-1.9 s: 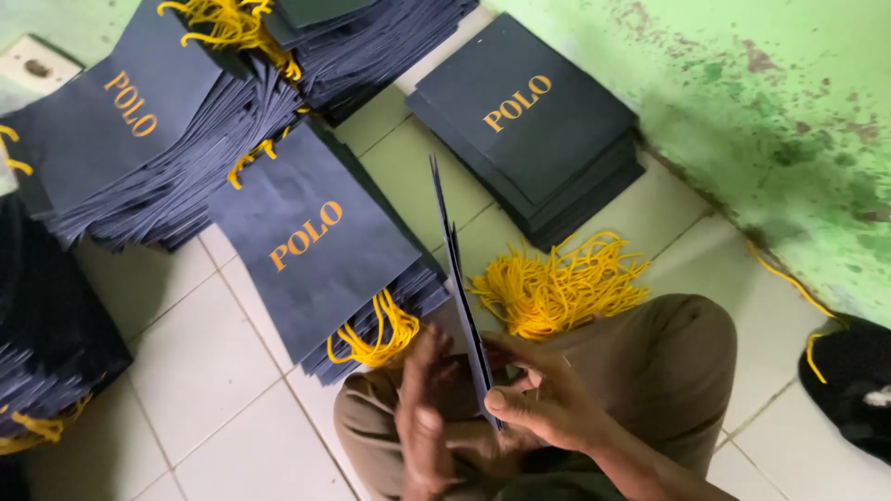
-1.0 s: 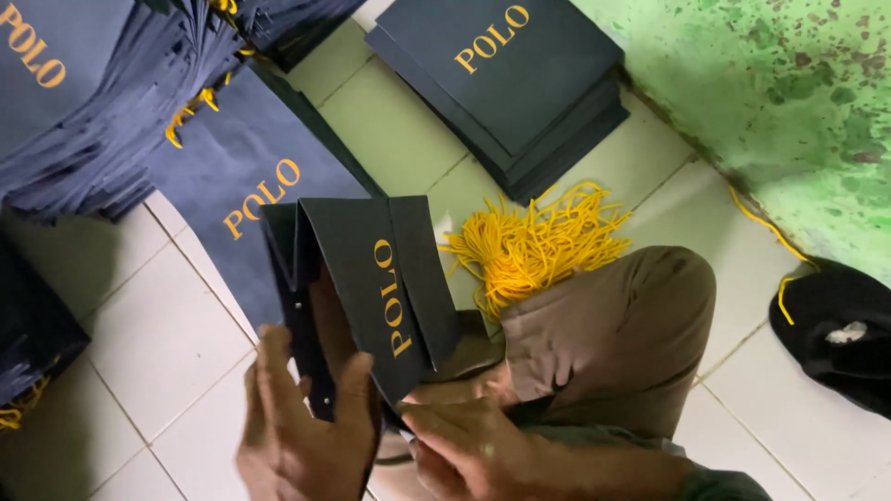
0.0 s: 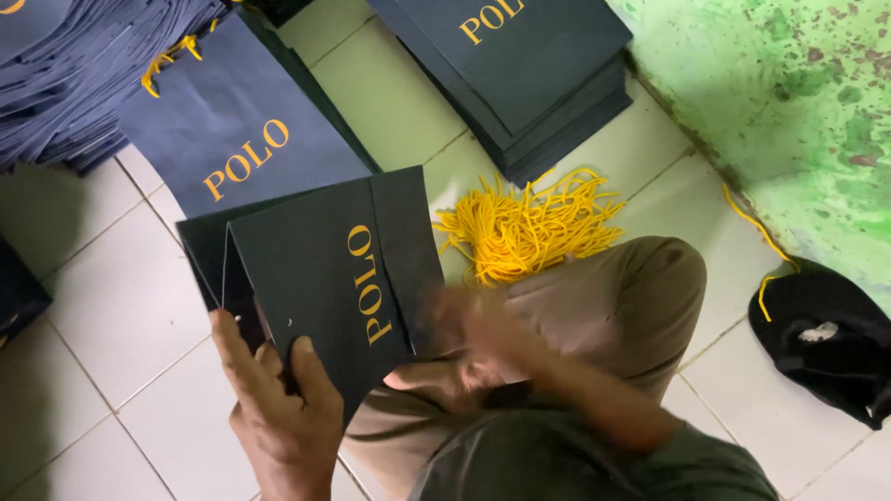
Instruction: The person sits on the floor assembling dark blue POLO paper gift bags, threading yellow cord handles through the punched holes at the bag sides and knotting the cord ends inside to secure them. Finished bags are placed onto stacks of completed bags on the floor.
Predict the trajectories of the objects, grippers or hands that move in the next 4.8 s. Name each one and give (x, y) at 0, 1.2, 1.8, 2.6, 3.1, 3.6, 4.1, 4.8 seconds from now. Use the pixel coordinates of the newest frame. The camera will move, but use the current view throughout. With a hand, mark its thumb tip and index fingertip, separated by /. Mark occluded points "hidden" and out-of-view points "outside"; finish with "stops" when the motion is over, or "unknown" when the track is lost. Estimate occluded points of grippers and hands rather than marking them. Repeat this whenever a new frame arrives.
dark blue POLO paper bag: (323, 285) (348, 326) (374, 322) (388, 326) (399, 324) (418, 325) (402, 337) (418, 335)
yellow cord: hidden (594, 254) (412, 345) (424, 373) (425, 384) (490, 360) (446, 397) (445, 386)
left hand: (291, 351)/(211, 318) (340, 384)/(284, 329) (400, 391)/(390, 382) (422, 407)/(414, 371) (445, 417)/(427, 373) (453, 446)/(447, 382) (445, 418)/(444, 401) (434, 391)/(436, 381)
right hand: (405, 378)/(432, 328) (610, 244)/(596, 230) (426, 394)/(411, 383) (442, 372)/(427, 364) (441, 380)/(431, 379) (455, 387)/(464, 386) (457, 393)/(451, 397) (461, 391)/(455, 385)

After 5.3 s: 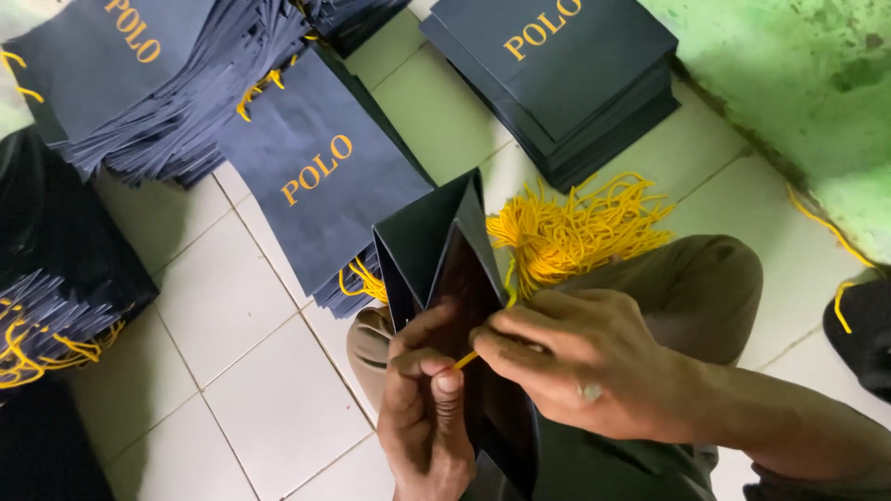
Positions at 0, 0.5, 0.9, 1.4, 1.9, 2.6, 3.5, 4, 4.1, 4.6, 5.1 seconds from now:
dark blue POLO paper bag: (457, 306) (489, 312) (476, 326) (473, 325) (480, 339) (477, 348) (475, 352) (472, 346) (469, 345) (466, 348) (463, 353)
yellow cord: (471, 358) (470, 327) (448, 326) (459, 331) (457, 317) (459, 329) (461, 339) (458, 321) (460, 322) (465, 331) (461, 338)
left hand: (458, 372)/(456, 368) (466, 333)/(452, 337) (466, 343)/(453, 343) (458, 324)/(443, 321) (451, 328)/(449, 324) (464, 337)/(456, 323) (458, 345)/(446, 343) (439, 319)/(422, 324) (441, 320)/(423, 323) (467, 332)/(457, 323) (451, 337)/(441, 338)
right hand: (506, 353)/(478, 334) (484, 345)/(497, 347) (477, 336)/(450, 331) (466, 336)/(457, 325) (465, 320)/(458, 315) (461, 335)/(470, 324) (467, 343)/(466, 338) (491, 317)/(497, 325) (495, 322)/(497, 327) (483, 330)/(492, 335) (482, 326)/(500, 338)

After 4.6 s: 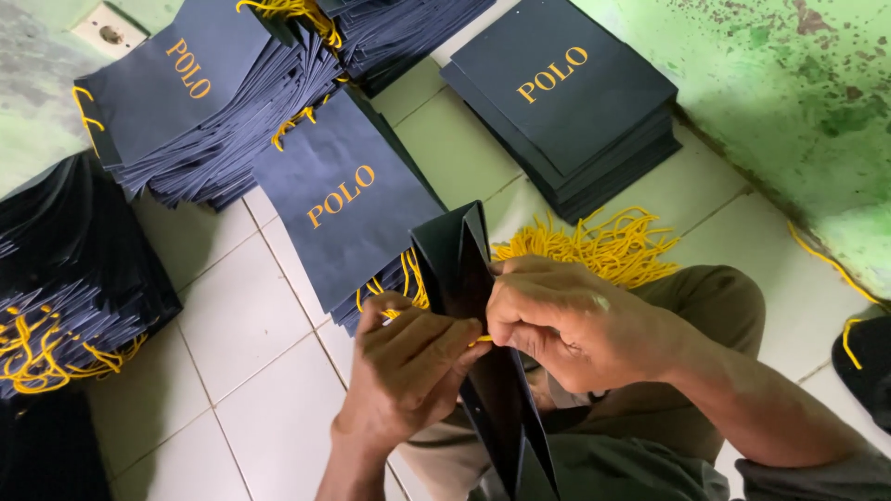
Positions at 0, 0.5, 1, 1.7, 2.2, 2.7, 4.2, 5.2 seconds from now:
dark blue POLO paper bag: (484, 355) (481, 360) (455, 317) (437, 262) (452, 258) (465, 259) (450, 293) (452, 294)
yellow cord: (483, 340) (480, 346) (457, 311) (536, 250) (508, 284) (501, 255) (495, 284) (510, 286)
left hand: (485, 342)/(476, 333) (469, 347)/(460, 349) (475, 350)/(472, 372) (398, 347)/(404, 336) (409, 323)/(411, 345) (433, 355)/(438, 323) (484, 399)/(479, 369) (475, 381)/(482, 366)
right hand: (500, 338)/(509, 341) (499, 335)/(516, 345) (491, 326)/(482, 278) (666, 283)/(656, 263) (626, 369)/(600, 356) (483, 357)/(482, 343) (487, 365)/(494, 359) (491, 363)/(493, 362)

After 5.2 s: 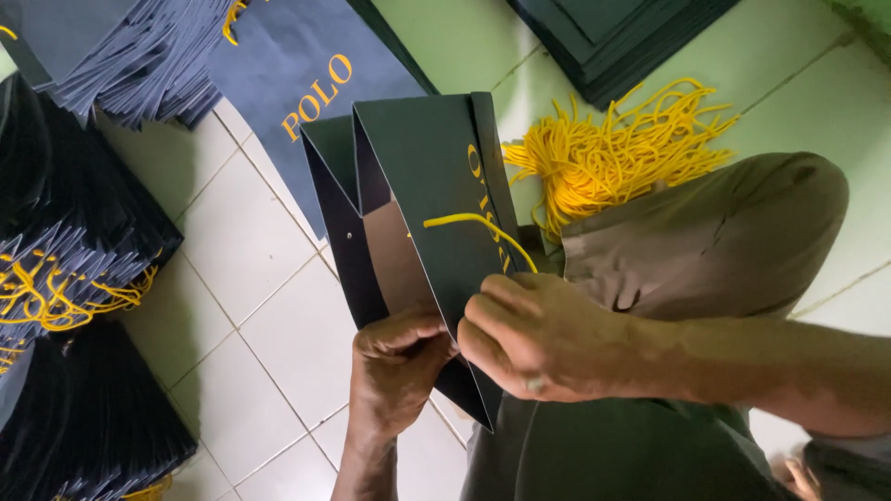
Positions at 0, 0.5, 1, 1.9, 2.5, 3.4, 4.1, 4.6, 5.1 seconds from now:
dark blue POLO paper bag: (425, 244) (431, 247) (440, 247) (451, 249) (447, 237) (451, 245) (467, 206) (527, 189) (509, 191)
yellow cord: (496, 230) (484, 240) (507, 239) (534, 239) (537, 216) (525, 228) (567, 215) (571, 174) (555, 179)
left hand: (461, 339)/(467, 327) (469, 342)/(472, 331) (482, 349)/(485, 340) (487, 340)/(495, 332) (476, 323)/(478, 320) (476, 329)/(481, 328) (413, 334)/(423, 330) (467, 315)/(463, 307) (456, 291)/(445, 288)
right hand: (475, 328)/(476, 327) (489, 346)/(494, 346) (501, 343)/(500, 351) (505, 341)/(523, 348) (498, 321)/(510, 335) (515, 316)/(507, 312) (537, 281)/(504, 265) (481, 307)/(470, 296) (485, 296)/(470, 291)

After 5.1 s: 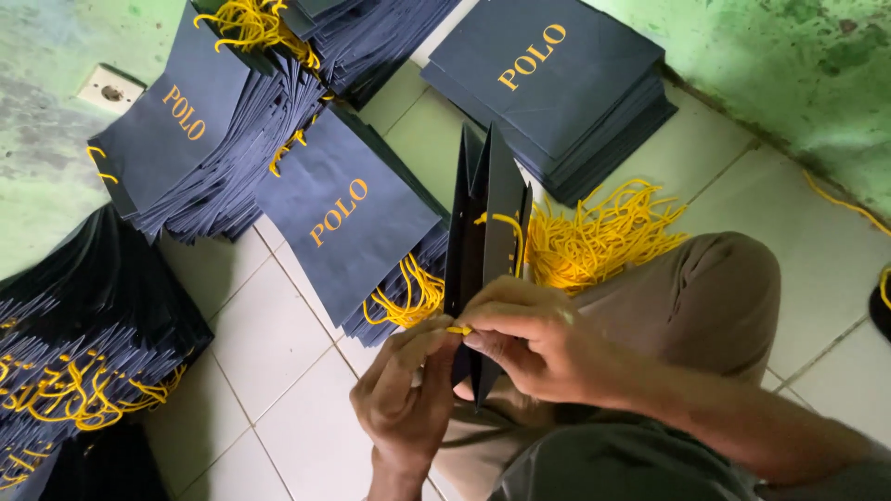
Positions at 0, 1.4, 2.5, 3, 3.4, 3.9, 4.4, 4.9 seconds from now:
yellow cord: (519, 248) (511, 252) (529, 240) (532, 237) (540, 242) (511, 264) (517, 255) (537, 249)
left hand: (454, 340)/(443, 334) (444, 343)/(438, 344) (464, 369)/(452, 349) (456, 360)/(449, 349) (457, 369)/(454, 374) (458, 370)/(452, 366) (444, 375)/(446, 381) (462, 364)/(442, 332)
right hand: (475, 338)/(462, 333) (463, 347)/(452, 337) (502, 328)/(483, 332) (481, 319)/(479, 322) (484, 325)/(455, 316) (466, 374)/(438, 355) (484, 353)/(457, 353) (460, 353)/(457, 347)

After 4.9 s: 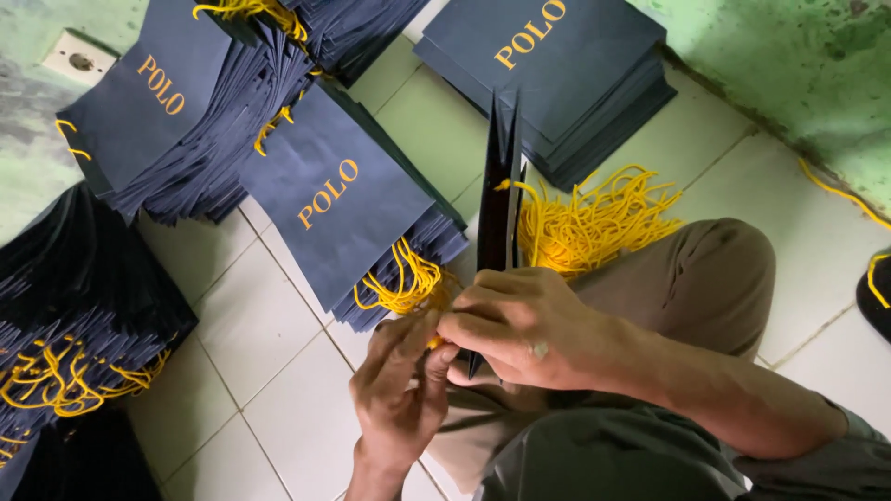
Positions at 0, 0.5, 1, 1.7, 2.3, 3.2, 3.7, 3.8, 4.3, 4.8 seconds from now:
dark blue POLO paper bag: (498, 230) (509, 231) (501, 238) (436, 253) (529, 228) (518, 235) (420, 254) (413, 277) (367, 282) (397, 303)
yellow cord: (536, 230) (542, 231) (475, 289) (532, 257) (554, 249) (585, 215) (451, 209) (424, 212) (277, 288) (325, 315)
left hand: (456, 347)/(436, 314) (451, 346)/(441, 335) (470, 341)/(462, 307) (386, 359)/(382, 331) (426, 250)/(462, 248) (459, 287)/(469, 258) (366, 270)/(375, 251) (340, 288)/(326, 273) (330, 338)/(290, 329) (388, 359)/(341, 319)
right hand: (455, 336)/(453, 329) (453, 346)/(461, 326) (506, 267)/(494, 249) (551, 295)/(523, 276) (564, 312)/(565, 298) (604, 265)/(592, 254) (602, 206)/(603, 205) (578, 247)/(584, 250) (559, 264)/(561, 264) (588, 220)/(593, 198)

